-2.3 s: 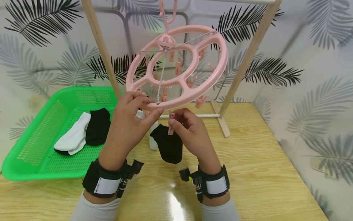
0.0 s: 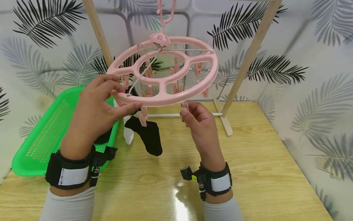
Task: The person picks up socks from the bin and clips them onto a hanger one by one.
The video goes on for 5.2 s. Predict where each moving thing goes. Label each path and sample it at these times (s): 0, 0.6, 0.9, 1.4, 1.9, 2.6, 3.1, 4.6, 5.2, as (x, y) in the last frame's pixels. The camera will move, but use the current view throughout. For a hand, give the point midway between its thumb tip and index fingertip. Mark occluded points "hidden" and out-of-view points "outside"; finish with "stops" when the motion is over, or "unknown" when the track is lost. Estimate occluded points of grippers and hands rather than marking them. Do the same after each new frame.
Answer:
pink round clip hanger: (163, 70) (162, 69) (163, 69) (163, 69) (174, 66) stops
black sock: (104, 136) (104, 136) (104, 136) (104, 136) (104, 136) (104, 136) (109, 124) (144, 125) (159, 140)
left hand: (136, 102) (137, 106) (137, 107) (135, 105) (112, 90) (107, 112) (110, 114) (131, 116) (159, 131)

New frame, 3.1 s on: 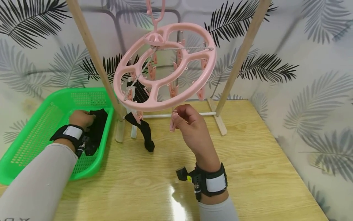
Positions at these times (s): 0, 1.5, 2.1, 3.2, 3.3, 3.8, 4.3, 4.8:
black sock: (97, 127) (114, 132) (143, 145) (150, 149) (150, 149) (147, 148) (143, 151) (145, 148)
left hand: (101, 116) (120, 118) (151, 133) (164, 133) (164, 133) (162, 128) (158, 127) (147, 105)
right hand: (174, 114) (171, 115) (171, 115) (169, 117) (169, 117) (167, 117) stops

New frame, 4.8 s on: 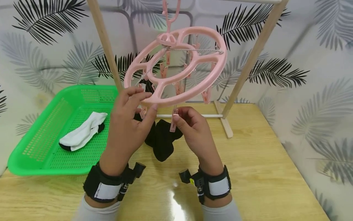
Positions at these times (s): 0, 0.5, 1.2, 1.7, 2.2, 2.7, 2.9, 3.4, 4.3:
pink round clip hanger: (175, 66) (178, 64) (177, 64) (172, 67) (167, 69) (165, 69) (164, 70) (164, 69) (168, 70)
black sock: (164, 141) (167, 141) (169, 141) (155, 129) stops
left hand: (158, 103) (165, 102) (168, 105) (161, 99) (153, 96) (149, 97) (149, 97) (143, 96) (138, 93)
right hand: (175, 115) (176, 115) (176, 115) (182, 109) (198, 107) (204, 105) (200, 106) (190, 99) (184, 105)

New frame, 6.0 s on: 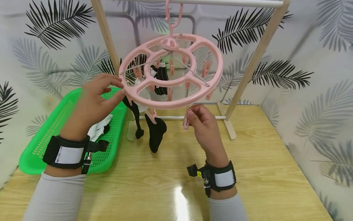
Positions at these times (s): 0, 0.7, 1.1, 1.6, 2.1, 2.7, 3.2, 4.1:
white sock: (98, 128) (98, 128) (102, 128) (100, 126) (111, 117) (152, 143) (169, 144) (173, 143)
left hand: (130, 93) (109, 109) (107, 115) (110, 113) (114, 101) (151, 127) (169, 131) (174, 127)

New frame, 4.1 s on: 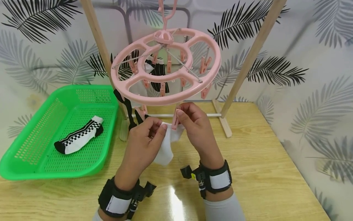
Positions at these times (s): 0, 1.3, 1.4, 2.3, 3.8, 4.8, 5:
white sock: (167, 143) (168, 138) (169, 138) (160, 125) stops
left hand: (168, 126) (162, 101) (166, 99) (160, 97) (145, 98) (137, 94) (135, 94)
right hand: (178, 113) (179, 110) (178, 110) (185, 105) (200, 103) (195, 97) (194, 97)

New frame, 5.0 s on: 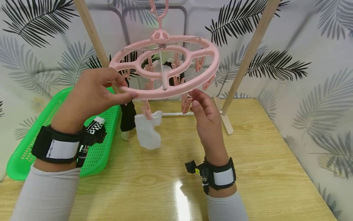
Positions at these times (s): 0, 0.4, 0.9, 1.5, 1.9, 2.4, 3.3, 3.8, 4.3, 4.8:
black and white checkered sock: (93, 129) (93, 129) (93, 129) (93, 129) (93, 129) (93, 129) (91, 136) (97, 128) (132, 151) (163, 149)
left hand: (133, 95) (134, 94) (134, 93) (129, 88) (96, 83) (107, 115) (101, 119) (106, 109) (139, 128) (167, 136)
right hand: (192, 96) (187, 99) (180, 107) (180, 110) stops

